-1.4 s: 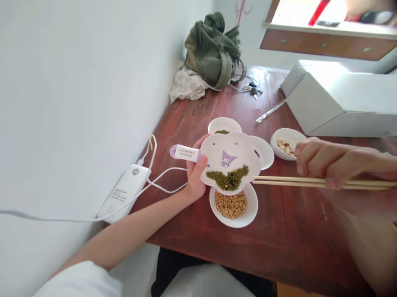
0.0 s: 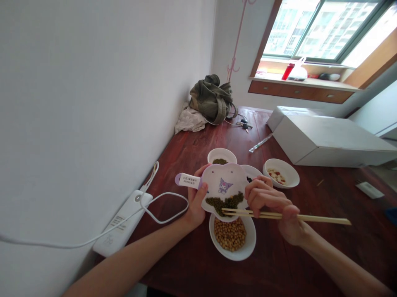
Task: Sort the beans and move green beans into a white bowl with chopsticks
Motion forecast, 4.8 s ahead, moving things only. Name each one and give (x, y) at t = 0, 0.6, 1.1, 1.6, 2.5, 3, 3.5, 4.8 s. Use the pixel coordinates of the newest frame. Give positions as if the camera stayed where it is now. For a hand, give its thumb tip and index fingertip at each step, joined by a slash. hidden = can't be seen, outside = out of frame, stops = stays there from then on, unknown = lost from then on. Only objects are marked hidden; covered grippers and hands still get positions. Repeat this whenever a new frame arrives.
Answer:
left hand: (206, 182)/(208, 167) (206, 182)/(207, 166) (206, 183)/(208, 166) (208, 184)/(213, 171) (208, 185)/(213, 186) (210, 186)/(216, 179) (211, 187)/(214, 185) (212, 187)/(215, 182)
right hand: (298, 216)/(260, 220) (294, 215)/(259, 221) (305, 214)/(266, 223) (299, 215)/(262, 222) (290, 213)/(259, 221) (292, 214)/(259, 221) (294, 217)/(262, 224) (294, 219)/(262, 224)

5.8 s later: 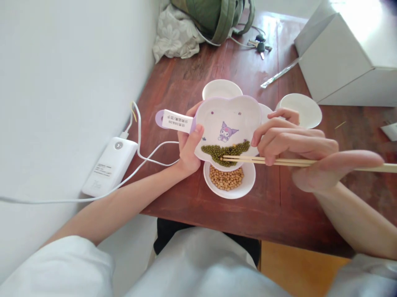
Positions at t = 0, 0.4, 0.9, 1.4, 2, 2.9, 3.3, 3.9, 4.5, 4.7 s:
pair of wooden chopsticks: (309, 163) (306, 165) (307, 166) (309, 166) (306, 169) (305, 169) (310, 171) (314, 172) stops
left hand: (198, 127)/(206, 120) (202, 127)/(206, 110) (201, 126)/(205, 106) (201, 126)/(203, 104) (199, 126)/(208, 117) (200, 127)/(207, 122) (201, 127)/(208, 126) (204, 128)/(205, 105) (202, 128)/(207, 111) (200, 126)/(207, 125)
right hand: (374, 169)/(277, 170) (354, 170)/(270, 169) (344, 168)/(264, 171) (351, 173)/(269, 171) (351, 182)/(269, 171) (365, 180)/(269, 172) (372, 181)/(267, 171) (350, 178)/(262, 171) (350, 183)/(264, 171) (346, 190)/(265, 172)

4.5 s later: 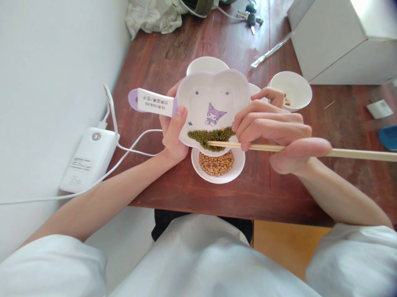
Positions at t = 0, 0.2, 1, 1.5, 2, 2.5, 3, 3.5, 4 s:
pair of wooden chopsticks: (301, 150) (300, 150) (292, 148) (294, 147) (297, 146) (292, 148) (293, 150) stops
left hand: (183, 110)/(187, 90) (181, 108)/(190, 107) (182, 110)/(190, 96) (182, 109)/(190, 103) (181, 109)/(190, 105) (182, 108)/(191, 111) (182, 111)/(189, 108) (183, 112)/(190, 98) (183, 111)/(190, 102)
right hand: (337, 153)/(251, 153) (332, 160)/(252, 154) (320, 157)/(255, 155) (315, 148)/(253, 154) unknown

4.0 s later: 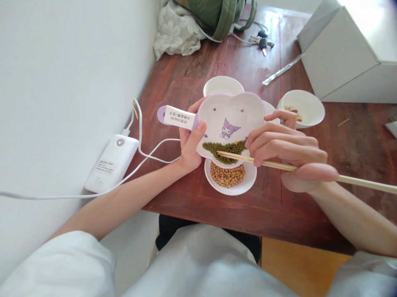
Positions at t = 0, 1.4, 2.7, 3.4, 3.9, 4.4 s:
purple flower-shaped cartoon dish with handle: (230, 129) (231, 127) (224, 118) (220, 117) (211, 118) (209, 115)
pair of wooden chopsticks: (307, 171) (309, 171) (329, 197) (248, 175) stops
left hand: (202, 125)/(208, 117) (202, 123)/(207, 125) (193, 119)/(199, 111) (186, 115)/(195, 110) (184, 116)/(194, 104) (182, 113)/(194, 108)
right hand: (329, 184)/(261, 170) (325, 182)/(264, 171) (352, 203)/(326, 213) (240, 173)/(234, 181) (237, 174)/(231, 180) (236, 174)/(232, 180)

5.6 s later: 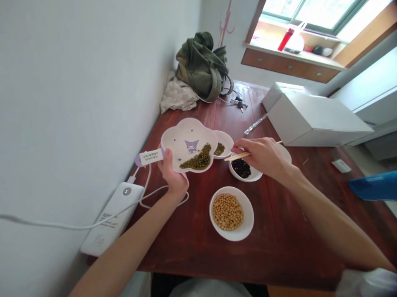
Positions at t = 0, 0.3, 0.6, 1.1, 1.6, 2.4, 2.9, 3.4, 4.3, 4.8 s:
purple flower-shaped cartoon dish with handle: (189, 145) (194, 149) (199, 151) (215, 158) (201, 148) (194, 141) (196, 139) (212, 150) (226, 161) (225, 167)
pair of wooden chopsticks: (253, 151) (261, 186) (269, 209) (340, 199) (288, 180) (238, 159) (249, 210) (298, 236) (264, 221) (278, 220)
white bowl of yellow soybeans: (231, 213) (231, 213) (238, 215) (307, 199) (309, 199) (313, 197) stops
white bowl of green mung beans: (221, 144) (221, 144) (221, 144) (221, 144) (221, 144) (226, 150) (220, 194) (258, 208) (233, 199) (233, 210)
left hand: (169, 148)/(168, 142) (174, 148)/(173, 143) (179, 150)/(178, 146) (196, 160)/(200, 155) (181, 154)/(184, 141) (171, 148)/(175, 135) (173, 146)/(176, 134) (184, 154)/(196, 145) (204, 161)/(207, 157) (203, 162)/(208, 163)
right hand: (237, 148)/(235, 149) (238, 185)/(241, 186) (251, 199)/(246, 196) (319, 194)/(313, 191) (264, 179)/(262, 175) (233, 161)/(222, 160) (238, 207)/(235, 213) (290, 230)/(275, 231) (247, 215)/(244, 215) unknown

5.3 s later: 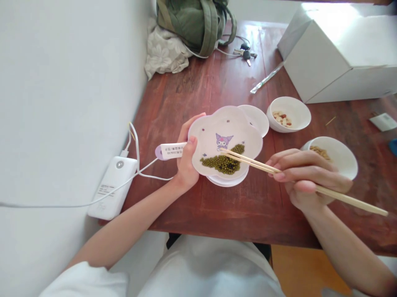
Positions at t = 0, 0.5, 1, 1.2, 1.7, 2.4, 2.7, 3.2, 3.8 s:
pair of wooden chopsticks: (301, 181) (271, 180) (272, 175) (275, 176) (282, 174) (280, 176) (291, 167) (274, 175) (288, 170)
left hand: (194, 136)/(204, 117) (198, 138)/(208, 119) (199, 135)/(212, 120) (202, 136)/(213, 121) (201, 137)/(214, 124) (197, 138)/(211, 123) stops
right hand: (294, 187)/(275, 178) (254, 182)/(249, 174) (253, 177)/(250, 176) (257, 176)/(253, 176) (268, 170)/(262, 176) (262, 174)/(256, 177) (283, 162)/(272, 166) (256, 177)/(252, 174) (276, 165)/(265, 171)

